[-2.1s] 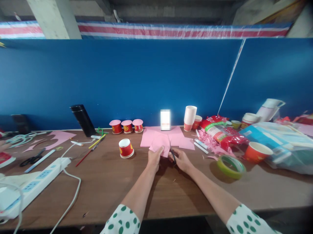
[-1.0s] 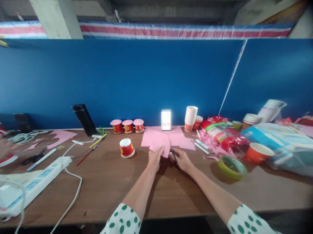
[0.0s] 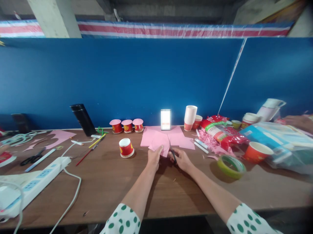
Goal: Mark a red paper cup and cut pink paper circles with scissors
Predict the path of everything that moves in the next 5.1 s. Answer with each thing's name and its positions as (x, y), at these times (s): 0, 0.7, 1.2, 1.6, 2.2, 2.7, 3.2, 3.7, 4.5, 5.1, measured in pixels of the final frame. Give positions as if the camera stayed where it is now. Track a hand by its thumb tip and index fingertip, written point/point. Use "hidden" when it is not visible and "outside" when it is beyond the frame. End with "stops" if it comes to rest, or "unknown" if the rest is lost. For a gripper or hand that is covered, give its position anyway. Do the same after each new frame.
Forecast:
black-handled scissors: (172, 152) (172, 153) (172, 153) (173, 153) (172, 152) (172, 152) (178, 147) (177, 144) stops
right hand: (169, 153)/(168, 154) (169, 153)/(168, 155) (170, 154)/(168, 155) (170, 154)/(169, 156) (169, 153)/(169, 156) (170, 154)/(170, 157) (175, 147)/(178, 144) (178, 147)/(180, 148) stops

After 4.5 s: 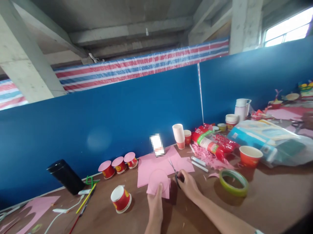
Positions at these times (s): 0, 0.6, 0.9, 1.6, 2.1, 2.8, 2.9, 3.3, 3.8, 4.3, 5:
pink paper piece with traced circle: (158, 183) (159, 182) (161, 182) (162, 181) (161, 183) (161, 184) (161, 183) (161, 183) (163, 183) (163, 179) (160, 176)
left hand: (161, 182)/(158, 178) (160, 181)/(159, 178) (162, 180)/(159, 178) (163, 179)/(163, 177) (163, 179)/(164, 178) (162, 180)/(163, 179) (162, 180)/(163, 179) (163, 180)/(164, 178) (164, 182)/(165, 180) (165, 178)/(164, 176) (161, 178)/(160, 175)
right hand: (176, 177)/(179, 179) (176, 178)/(178, 180) (175, 179)/(178, 180) (175, 179)/(179, 181) (175, 178)/(178, 181) (175, 177)/(181, 180) (175, 177)/(181, 180) (175, 177)/(181, 181) (176, 178)/(181, 181) (176, 175)/(178, 171) (175, 176)/(176, 169)

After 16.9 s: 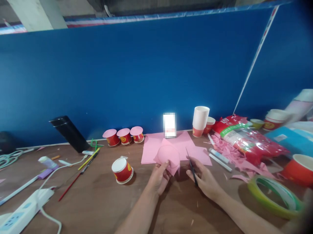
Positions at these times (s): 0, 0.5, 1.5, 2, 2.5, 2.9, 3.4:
left hand: (169, 160)/(170, 157) (170, 160)/(171, 156) (172, 161)/(172, 155) (172, 161)/(172, 155) (171, 160)/(169, 156) (172, 161)/(169, 155) (175, 162)/(173, 156)
right hand: (189, 170)/(188, 156) (190, 169)/(188, 156) (191, 170)/(186, 159) (190, 170)/(186, 160) (187, 172)/(185, 163) (186, 175)/(181, 165) (187, 173)/(182, 163)

